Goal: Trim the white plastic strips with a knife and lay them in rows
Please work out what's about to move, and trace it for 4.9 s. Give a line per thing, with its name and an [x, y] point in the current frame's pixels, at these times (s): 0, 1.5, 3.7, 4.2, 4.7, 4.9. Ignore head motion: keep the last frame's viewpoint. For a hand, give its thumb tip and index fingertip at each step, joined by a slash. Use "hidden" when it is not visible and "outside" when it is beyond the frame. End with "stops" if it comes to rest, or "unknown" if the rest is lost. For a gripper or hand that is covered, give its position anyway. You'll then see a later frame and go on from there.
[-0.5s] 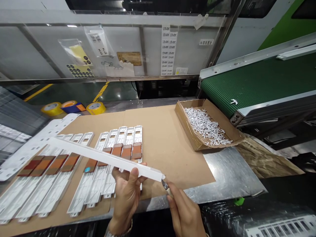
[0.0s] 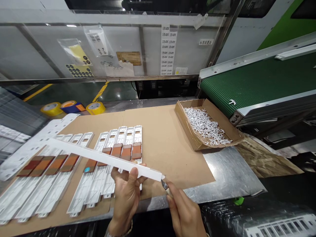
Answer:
long white plastic strip: [110, 159] [159, 163] hidden hidden [160, 165] [161, 165]
utility knife: [168, 191] [173, 154] [164, 153] [163, 151] stops
left hand: [136, 165]/[123, 161] [163, 172]/[161, 158] unknown
right hand: [170, 199]/[167, 181] [175, 156]/[172, 155] [167, 153]/[166, 152] [166, 150]/[165, 149] stops

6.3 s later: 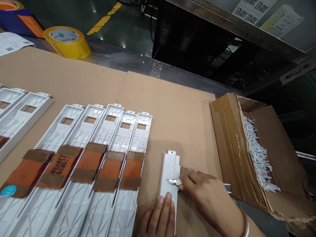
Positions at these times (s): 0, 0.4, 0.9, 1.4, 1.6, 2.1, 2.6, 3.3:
long white plastic strip: [168, 207] [168, 207] [168, 208] [167, 208] [167, 211] [172, 230] outside [166, 218]
utility knife: [180, 183] [179, 177] [178, 170] [175, 204] [183, 215] outside outside [193, 195]
left hand: [178, 228]/[173, 202] [177, 229]/[174, 203] [177, 230]/[173, 203] [177, 230]/[174, 205] [177, 230]/[173, 203] outside outside/[191, 236] [166, 232]/[169, 208]
right hand: [184, 183]/[184, 185] [182, 175]/[186, 178] [180, 166]/[187, 170] [178, 199]/[165, 182] [182, 207]/[167, 195] outside/[250, 219] outside/[261, 236] [199, 205]/[195, 193]

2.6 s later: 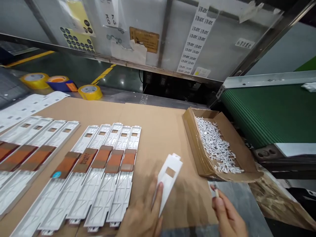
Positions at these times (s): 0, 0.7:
long white plastic strip: [159, 197] [153, 195]
utility knife: [216, 192] [169, 172]
left hand: [155, 209]/[161, 185] [153, 205]/[155, 187]
right hand: [215, 199]/[211, 188] [171, 174]/[172, 174]

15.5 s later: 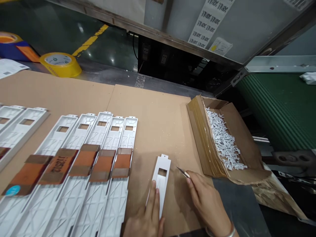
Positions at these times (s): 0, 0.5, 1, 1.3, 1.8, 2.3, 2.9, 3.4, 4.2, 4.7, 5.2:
long white plastic strip: [156, 201] outside outside outside outside outside outside outside outside outside hidden
utility knife: [187, 174] outside outside outside outside outside outside outside outside outside outside
left hand: [157, 211]/[160, 189] [119, 209]/[149, 211] outside outside outside outside unknown
right hand: [190, 179]/[185, 177] outside unknown

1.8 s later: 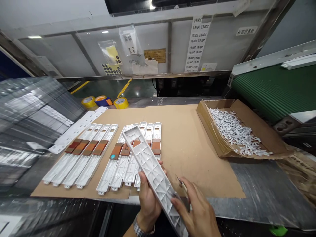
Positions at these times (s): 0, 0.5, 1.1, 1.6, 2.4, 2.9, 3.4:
long white plastic strip: [154, 176] [175, 205] [141, 169] [136, 166] [136, 166] [152, 175] [150, 216]
utility knife: [184, 188] [194, 186] [162, 205] [158, 199] [156, 199] [175, 190] [171, 198]
left hand: [142, 171]/[159, 164] [169, 190]/[186, 212] [134, 173]/[150, 159] [133, 177]/[146, 160] [136, 176]/[148, 161] [148, 169]/[162, 174] [161, 192]/[169, 230]
right hand: [177, 195]/[177, 183] [200, 176]/[191, 167] [168, 210]/[165, 204] [165, 205]/[162, 197] [165, 202]/[160, 198] [181, 194]/[173, 191] [170, 192]/[177, 197]

